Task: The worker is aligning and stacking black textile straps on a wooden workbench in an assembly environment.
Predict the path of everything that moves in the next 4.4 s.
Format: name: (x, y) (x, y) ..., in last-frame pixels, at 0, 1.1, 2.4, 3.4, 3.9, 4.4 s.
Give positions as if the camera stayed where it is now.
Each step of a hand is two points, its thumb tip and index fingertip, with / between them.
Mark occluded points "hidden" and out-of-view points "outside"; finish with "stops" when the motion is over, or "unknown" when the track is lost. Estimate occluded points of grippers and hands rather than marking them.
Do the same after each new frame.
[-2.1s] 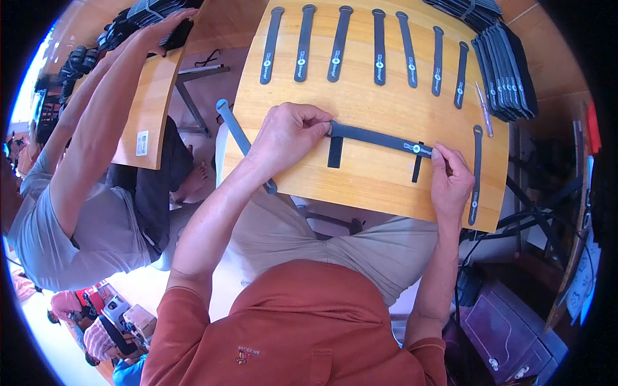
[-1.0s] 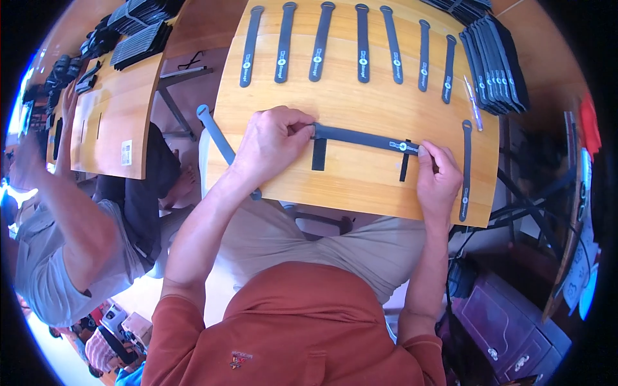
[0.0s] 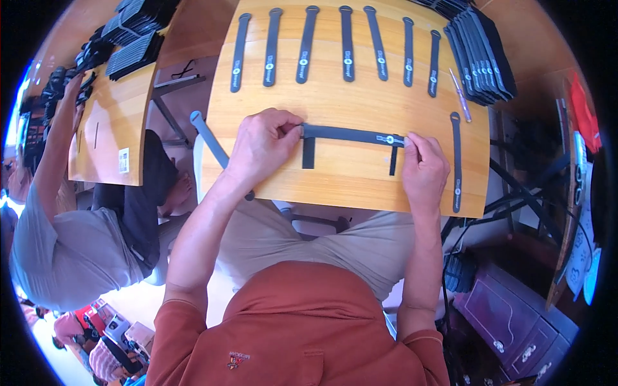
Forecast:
black strap with logo: (218, 152) (218, 152) (218, 152) (242, 225) (332, 174) (353, 148)
left hand: (295, 131)/(294, 122) (305, 130)/(299, 124) (307, 129)/(304, 120) (222, 212)/(237, 205) (280, 174)/(282, 163) (299, 141)/(302, 134)
right hand: (409, 141)/(410, 135) (409, 139)/(410, 135) (370, 165)/(386, 133) (297, 246)/(288, 244) (392, 182)/(398, 166) (412, 159)/(412, 146)

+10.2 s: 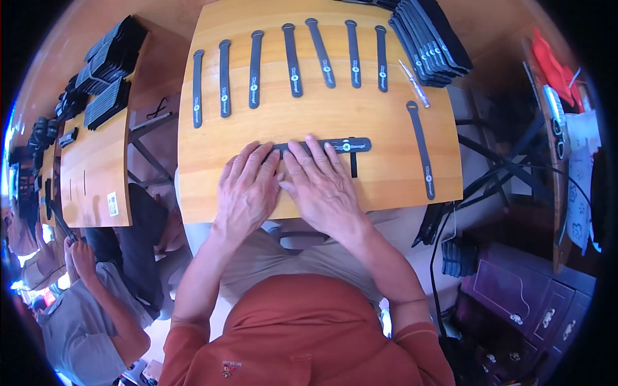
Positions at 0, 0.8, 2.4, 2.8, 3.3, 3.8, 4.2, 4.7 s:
black strap with logo: (423, 150) (419, 139) (311, 234) (309, 223) (317, 180) (311, 158) stops
left hand: (279, 178)/(274, 154) (271, 187)/(258, 151) (281, 223)/(294, 222) (276, 215)/(279, 204) (262, 185)/(266, 179) (255, 164)/(256, 163) stops
right hand: (295, 182)/(299, 153) (396, 166)/(409, 149) (352, 240)/(349, 238) (343, 243)/(342, 232) (364, 180)/(362, 170) (367, 157)/(364, 145) (370, 149)/(367, 139) (372, 149)/(372, 143)

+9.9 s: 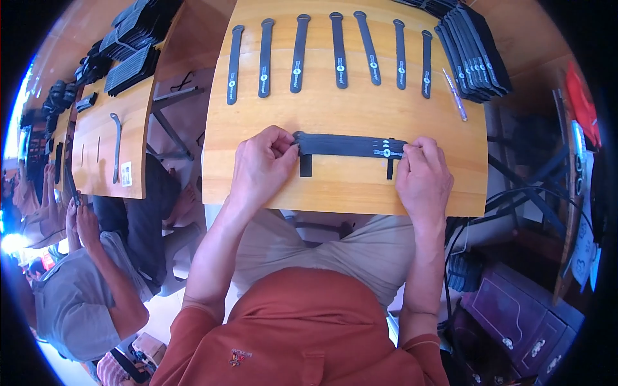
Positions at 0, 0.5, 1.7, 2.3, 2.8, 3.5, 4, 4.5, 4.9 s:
black strap with logo: (427, 64) (427, 64) (431, 62) (440, 146) (453, 193) (400, 261) (354, 192) (351, 159) (350, 153)
left hand: (292, 149)/(288, 144) (295, 153)/(294, 141) (307, 187)/(300, 146) (303, 186)/(299, 145) (301, 194)/(300, 162) (346, 253)/(355, 232) (298, 189)/(302, 189) (293, 158)/(295, 157) (292, 152)/(293, 152)
right hand: (406, 156)/(406, 151) (355, 172)/(364, 149) (414, 101)/(423, 87) (417, 199)/(427, 185) (432, 230)/(434, 223) (433, 255)/(444, 252) (409, 193)/(410, 181) (409, 162)/(408, 152) (408, 157)/(407, 148)

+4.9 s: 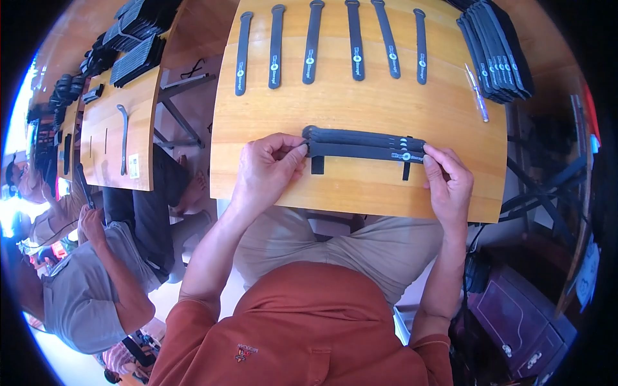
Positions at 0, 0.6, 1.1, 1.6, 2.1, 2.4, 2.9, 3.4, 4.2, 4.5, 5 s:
black strap with logo: (365, 152) (366, 151) (364, 152) (364, 154) (363, 154) (363, 154) (365, 154) (352, 156) (388, 146) (439, 153) (517, 227)
right hand: (425, 157)/(425, 147) (425, 157)/(427, 150) (423, 158)/(426, 152) (424, 160)/(425, 154) (425, 159)/(425, 155) (424, 161)/(426, 158) (416, 167)/(424, 159) (367, 170)/(360, 147) (403, 148)/(405, 141) (464, 154)/(464, 150) (516, 208)/(518, 203)

